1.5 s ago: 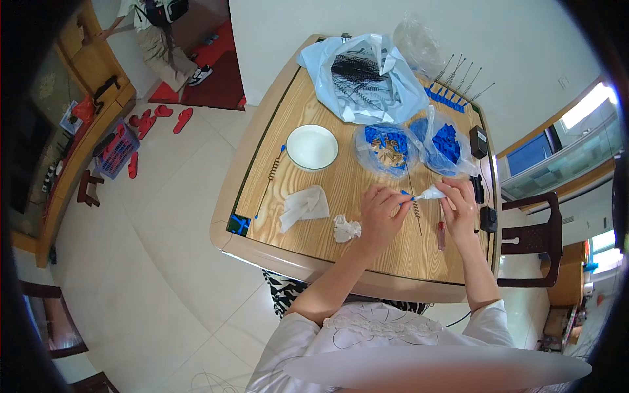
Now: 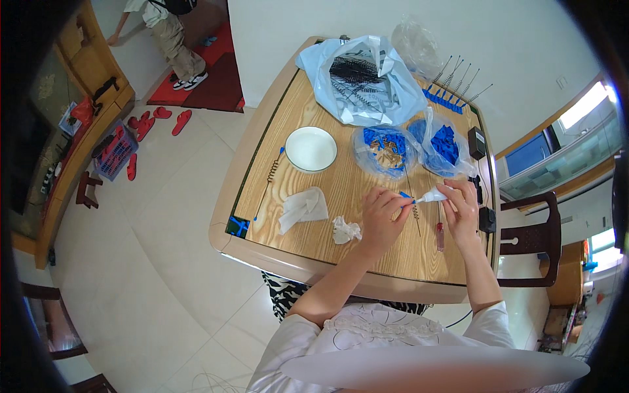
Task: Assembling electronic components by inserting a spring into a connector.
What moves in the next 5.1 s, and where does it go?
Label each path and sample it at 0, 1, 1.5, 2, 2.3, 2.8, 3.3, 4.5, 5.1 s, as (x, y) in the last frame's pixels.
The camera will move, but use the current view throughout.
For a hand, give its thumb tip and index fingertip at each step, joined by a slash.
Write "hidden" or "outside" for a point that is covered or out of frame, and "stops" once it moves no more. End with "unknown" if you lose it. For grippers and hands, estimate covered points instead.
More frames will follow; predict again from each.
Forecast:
black coiled spring antenna: (416, 212) (416, 212) (416, 212) (416, 212) (416, 212) (416, 212) (416, 212) (438, 223) (450, 203)
tiny blue tip cap: (414, 201) (414, 201) (414, 203) (415, 204) (416, 203) (414, 202) (385, 213) (383, 218) (393, 217)
left hand: (410, 207)/(410, 203) (411, 207)/(410, 202) (410, 207)/(410, 203) (410, 208)/(410, 204) (411, 208)/(411, 204) (410, 207)/(409, 203) (383, 218)/(382, 213) (381, 222)/(381, 217) (390, 222)/(390, 218)
right hand: (446, 200)/(441, 186) (447, 200)/(442, 185) (448, 201)/(445, 187) (447, 202)/(444, 188) (448, 202)/(446, 188) (442, 204)/(441, 190) (431, 189)/(437, 183) (445, 210)/(442, 205) (427, 215)/(424, 213)

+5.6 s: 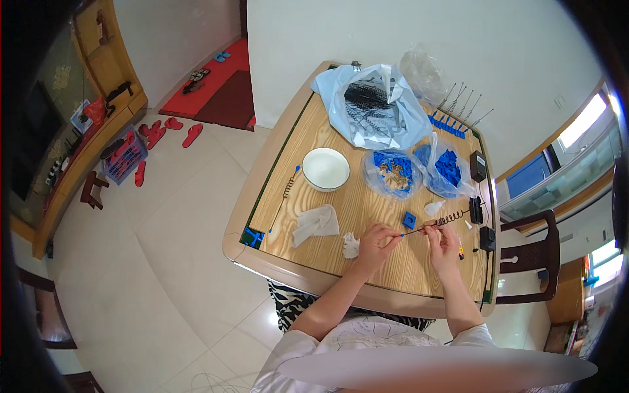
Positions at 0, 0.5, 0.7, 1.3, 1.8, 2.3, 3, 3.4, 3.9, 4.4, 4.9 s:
black coiled spring antenna: (448, 218) (448, 218) (448, 218) (446, 219) (440, 219) (439, 217) (432, 206) (400, 170) (374, 150) (370, 155) (381, 154)
tiny blue tip cap: (402, 235) (402, 236) (402, 236) (402, 235) (402, 236) (402, 236) (398, 232) (374, 204) (353, 196) stops
left hand: (399, 238)/(398, 235) (400, 239)/(398, 235) (399, 239)/(398, 236) (400, 239)/(399, 236) (399, 239)/(398, 236) (399, 240)/(398, 236) (395, 236)/(395, 232) (372, 210)/(372, 205) (353, 201)/(351, 196) stops
right hand: (429, 228)/(427, 227) (429, 229)/(427, 227) (428, 229)/(426, 228) (426, 230)/(424, 228) (421, 231)/(422, 227) (419, 230)/(423, 227) (414, 222)/(421, 221) (391, 193)/(399, 189) (374, 184)/(381, 178) (371, 186)/(382, 182) (377, 184)/(388, 181)

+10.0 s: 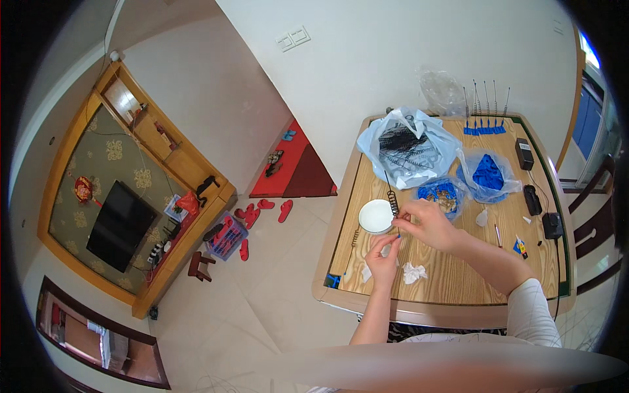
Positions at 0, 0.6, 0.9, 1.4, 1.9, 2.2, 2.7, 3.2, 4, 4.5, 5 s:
black coiled spring antenna: (393, 202) (395, 198) (396, 200) (398, 196) (397, 198) (397, 199) (397, 201) (399, 204) (401, 218) (447, 239) (454, 248)
tiny blue tip cap: (398, 236) (398, 235) (399, 235) (399, 235) (398, 235) (398, 235) (398, 234) (398, 234) (397, 234) (442, 262) (446, 262)
right hand: (395, 226)/(403, 220) (397, 221)/(404, 218) (396, 222)/(404, 217) (399, 220)/(399, 214) (399, 221)/(398, 215) (399, 222)/(398, 216) (398, 224)/(399, 219) (398, 223)/(402, 219) (399, 230)/(405, 226) (446, 252)/(448, 250) (451, 257)/(453, 255)

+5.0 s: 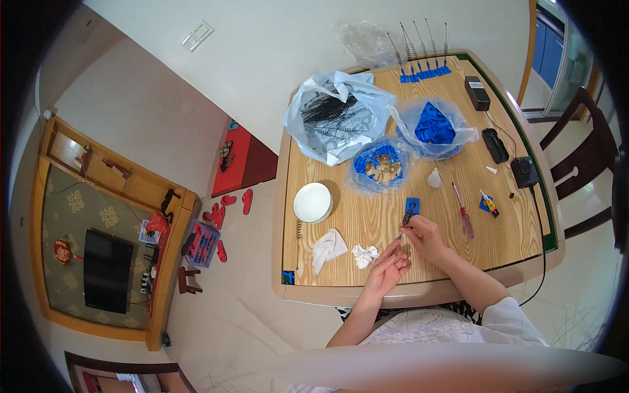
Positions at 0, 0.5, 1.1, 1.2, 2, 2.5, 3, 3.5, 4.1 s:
black coiled spring antenna: (406, 220) (404, 221) (403, 223) (403, 224) (403, 223) (404, 222) (393, 233) (353, 210) (356, 212)
tiny blue tip cap: (400, 237) (399, 238) (399, 238) (399, 236) (401, 236) (401, 236) (384, 235) (367, 233) hidden
flat white tissue: (328, 249) (328, 249) (328, 249) (328, 249) (328, 249) (328, 249) (330, 242) (339, 239) (341, 240)
left hand: (392, 257)/(399, 239) (390, 258)/(399, 241) (390, 257)/(399, 240) (389, 257)/(398, 240) (341, 256)/(340, 252) (353, 258)/(351, 254) (337, 251)/(335, 246) (350, 240)/(348, 238) (364, 235)/(362, 232)
right hand: (404, 231)/(406, 228) (402, 233)/(407, 233) (401, 233)/(407, 234) (401, 234)/(407, 234) (402, 234)/(407, 232) (402, 234)/(407, 231) (393, 239)/(394, 237) (361, 223)/(364, 221) (362, 225)/(366, 223)

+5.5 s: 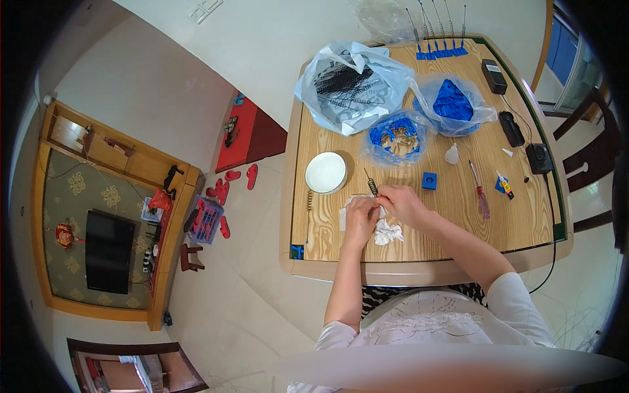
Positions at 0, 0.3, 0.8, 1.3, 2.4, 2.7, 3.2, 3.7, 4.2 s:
black coiled spring antenna: (372, 187) (374, 186) (374, 186) (376, 189) (378, 188) (379, 187) (379, 185) (384, 192) (387, 189)
left hand: (376, 210)/(376, 204) (374, 210)/(374, 204) (380, 210)/(377, 204) (378, 210)/(377, 206) (377, 213)/(376, 209) (356, 214)/(352, 211) (371, 215)/(369, 209) stops

